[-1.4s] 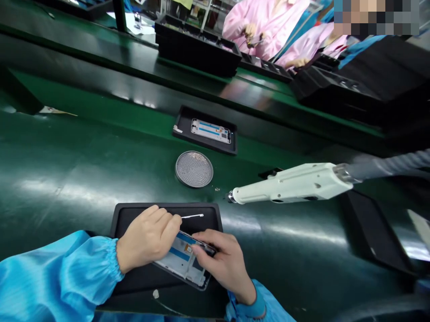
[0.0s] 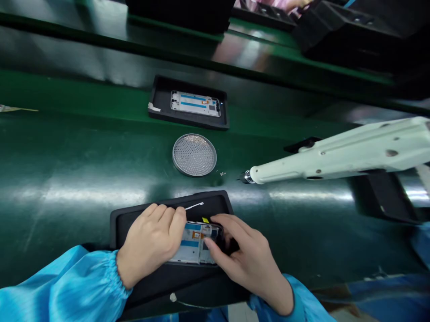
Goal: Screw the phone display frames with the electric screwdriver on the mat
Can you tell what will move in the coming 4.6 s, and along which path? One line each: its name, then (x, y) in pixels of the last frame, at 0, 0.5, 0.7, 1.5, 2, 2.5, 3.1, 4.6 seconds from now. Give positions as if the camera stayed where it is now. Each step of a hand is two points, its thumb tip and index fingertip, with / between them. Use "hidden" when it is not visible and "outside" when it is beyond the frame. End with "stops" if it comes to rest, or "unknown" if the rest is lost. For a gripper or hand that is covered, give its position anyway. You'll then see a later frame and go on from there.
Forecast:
phone display frame with blue strips and yellow tab: (188, 243) (175, 245) (170, 243) (178, 242) stops
thin white cable: (191, 207) (169, 223) (167, 232) hidden hidden hidden hidden hidden
left hand: (177, 217)/(182, 212) (156, 229)/(160, 230) (148, 237)/(152, 237) (161, 242)/(165, 243) (167, 235)/(173, 232) (182, 243)/(184, 228) (183, 244)/(187, 226) (172, 260)/(183, 231)
right hand: (209, 236)/(210, 221) (197, 241)/(187, 241) (190, 238)/(181, 239) (199, 222)/(192, 223) (192, 223)/(188, 224) (193, 225)/(189, 227) (197, 229)/(189, 220) (195, 250)/(190, 222)

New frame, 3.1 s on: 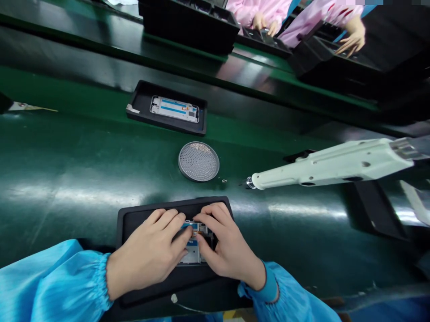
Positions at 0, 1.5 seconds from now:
left hand: (187, 245)/(191, 228) (174, 261)/(187, 232)
right hand: (201, 231)/(193, 222) (197, 252)/(193, 225)

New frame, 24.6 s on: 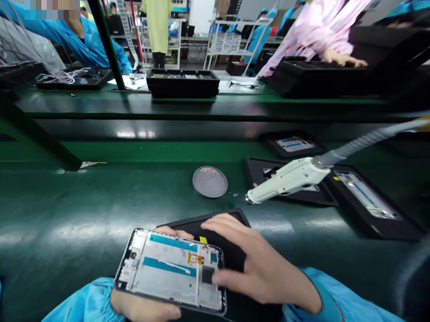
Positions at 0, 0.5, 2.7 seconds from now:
phone display frame with blue strips and yellow tab: (172, 271) (181, 296) (179, 321)
thin white cable: (175, 267) (184, 296) hidden
left hand: (172, 314)/(173, 233) outside/(183, 256) outside/(185, 296)
right hand: (209, 280)/(199, 229) outside/(207, 249) outside/(195, 284)

